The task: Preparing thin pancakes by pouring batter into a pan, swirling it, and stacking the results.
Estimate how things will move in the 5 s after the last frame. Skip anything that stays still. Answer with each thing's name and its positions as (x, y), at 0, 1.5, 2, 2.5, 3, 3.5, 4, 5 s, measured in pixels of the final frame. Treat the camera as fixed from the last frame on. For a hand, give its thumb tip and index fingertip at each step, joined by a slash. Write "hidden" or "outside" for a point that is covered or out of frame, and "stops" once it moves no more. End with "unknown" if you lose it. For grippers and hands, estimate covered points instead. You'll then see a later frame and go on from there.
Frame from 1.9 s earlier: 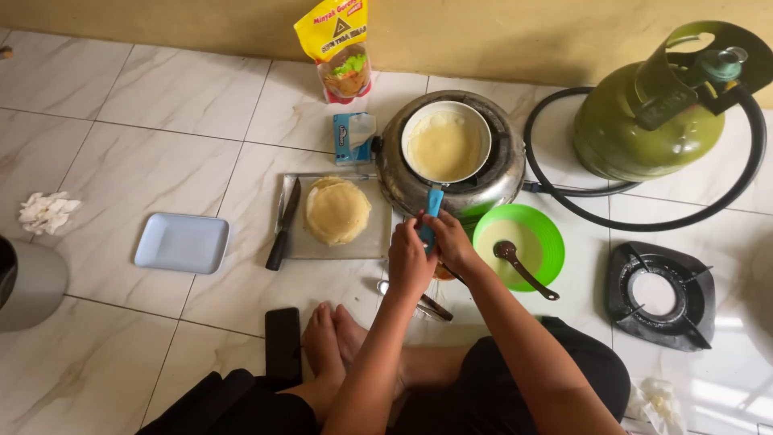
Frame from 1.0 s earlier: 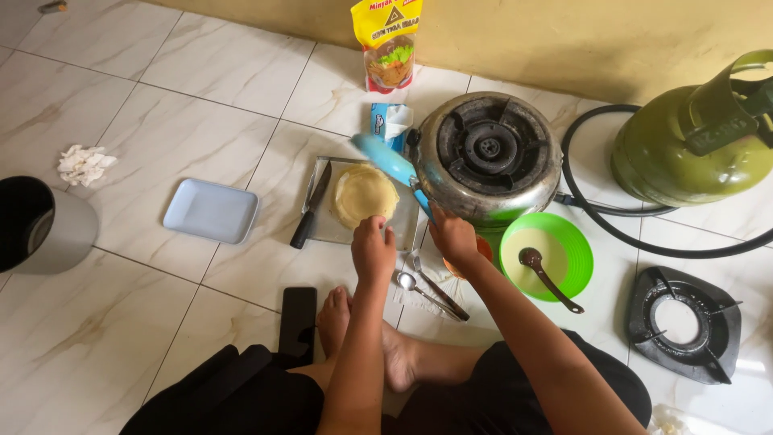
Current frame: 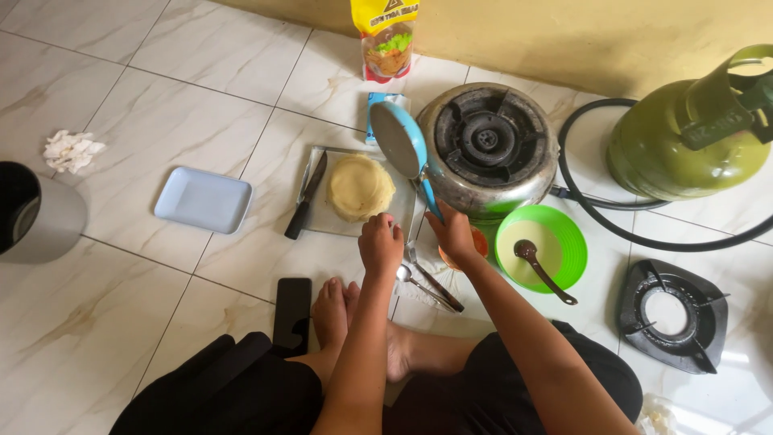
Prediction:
small blue frying pan with white interior: (400, 140) (496, 136) (494, 132) (513, 134) (533, 167) (540, 189) (543, 188) (527, 162)
dark brown ladle: (541, 271) (544, 267) (557, 264) (551, 259) (578, 261) (587, 218) (616, 200) (556, 271)
left hand: (398, 227)/(392, 224) (497, 208)/(497, 208) (487, 204)/(484, 215) (483, 215)/(475, 226) (467, 227)/(457, 241) (467, 236)/(458, 249) (467, 236)/(458, 249) (473, 230)/(470, 243)
right hand: (427, 216)/(433, 200) (552, 285)/(555, 280) (564, 269)/(554, 265) (570, 269)/(560, 259) (602, 270)/(591, 259) (609, 232)/(602, 221) (637, 219)/(619, 209) (566, 270)/(568, 265)

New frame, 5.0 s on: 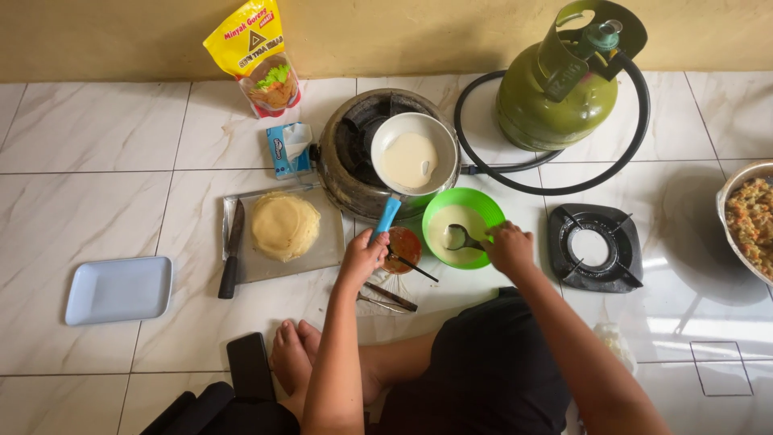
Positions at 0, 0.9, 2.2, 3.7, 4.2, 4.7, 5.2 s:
small blue frying pan with white interior: (414, 155) (418, 164) (422, 109) (383, 175) (357, 141) (391, 113) (413, 158)
left hand: (387, 230)/(389, 243) (432, 225)/(438, 235) (394, 226)/(394, 231) (374, 223)/(370, 228) (391, 205)/(384, 209) (399, 202)/(403, 194) (435, 205)/(442, 202)
right hand: (485, 241)/(487, 235) (417, 215)/(422, 229) (405, 205)/(401, 201) (440, 204)/(440, 208) (396, 203)/(386, 206) (407, 207)/(399, 203) (441, 214)/(442, 208)

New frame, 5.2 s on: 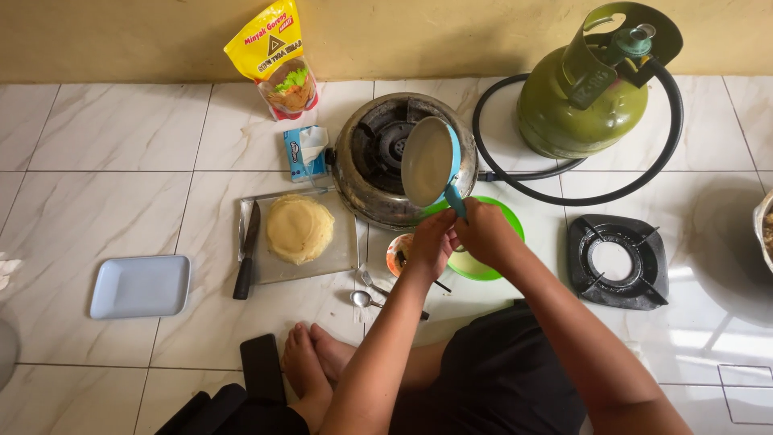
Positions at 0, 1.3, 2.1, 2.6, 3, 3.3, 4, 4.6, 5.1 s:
small blue frying pan with white interior: (431, 163) (377, 160) (406, 116) (407, 125) (424, 150) (403, 152) (410, 136) stops
left hand: (452, 211)/(459, 208) (430, 208)/(427, 214) (422, 216)/(421, 201) (429, 219)/(431, 201) (434, 216)/(440, 209) (437, 217)/(429, 206) (425, 206)/(420, 191) (415, 212)/(411, 197) (361, 232)/(359, 227)
right hand: (458, 221)/(460, 215) (440, 215)/(432, 195) (423, 220)/(430, 196) (426, 229)/(432, 201) (434, 228)/(441, 202) (433, 217)/(432, 204) (422, 208)/(426, 190) (421, 211)/(424, 196) (400, 207)/(408, 188)

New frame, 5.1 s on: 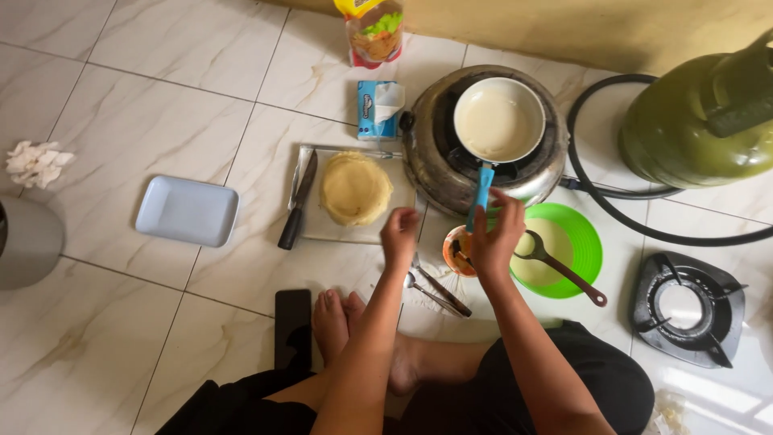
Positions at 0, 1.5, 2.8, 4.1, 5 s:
small blue frying pan with white interior: (499, 122) (499, 122) (499, 122) (478, 121) (469, 122)
dark brown ladle: (559, 267) (559, 267) (559, 267) (559, 267) (531, 258)
thin cooked pancake: (355, 188) (343, 184) (348, 187) (341, 199) (341, 199)
left hand: (416, 217)/(414, 211) (345, 208)/(343, 205) (357, 222)/(352, 221) (466, 220)/(453, 208) (467, 220)/(454, 209)
right hand: (473, 205)/(488, 187) (355, 193)/(359, 195) (378, 215)/(378, 215) (499, 240)/(496, 230) (541, 270)/(539, 260)

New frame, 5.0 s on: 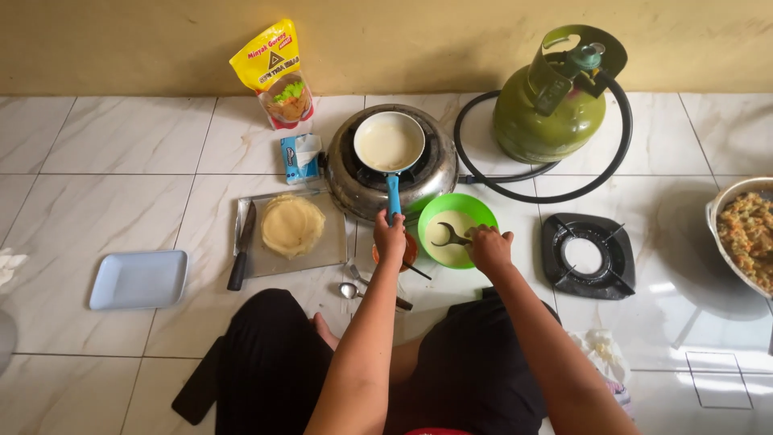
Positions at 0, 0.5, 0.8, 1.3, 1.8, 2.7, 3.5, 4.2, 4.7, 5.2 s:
left hand: (400, 215)/(390, 210) (400, 214)/(395, 209) (400, 214)/(395, 210) (390, 215)/(390, 214) (409, 217)/(389, 210) (383, 206)/(369, 199) (365, 194)/(353, 191) (393, 214)/(378, 210) (399, 227)/(386, 220) (399, 230)/(393, 222)
right hand: (472, 246)/(469, 239) (484, 246)/(482, 241) (481, 248)/(483, 244) (479, 246)/(477, 244) (464, 272)/(464, 267) (472, 250)/(474, 246) (466, 261)/(469, 260) (465, 253)/(466, 252) (457, 251)/(462, 252) (452, 250)/(456, 252)

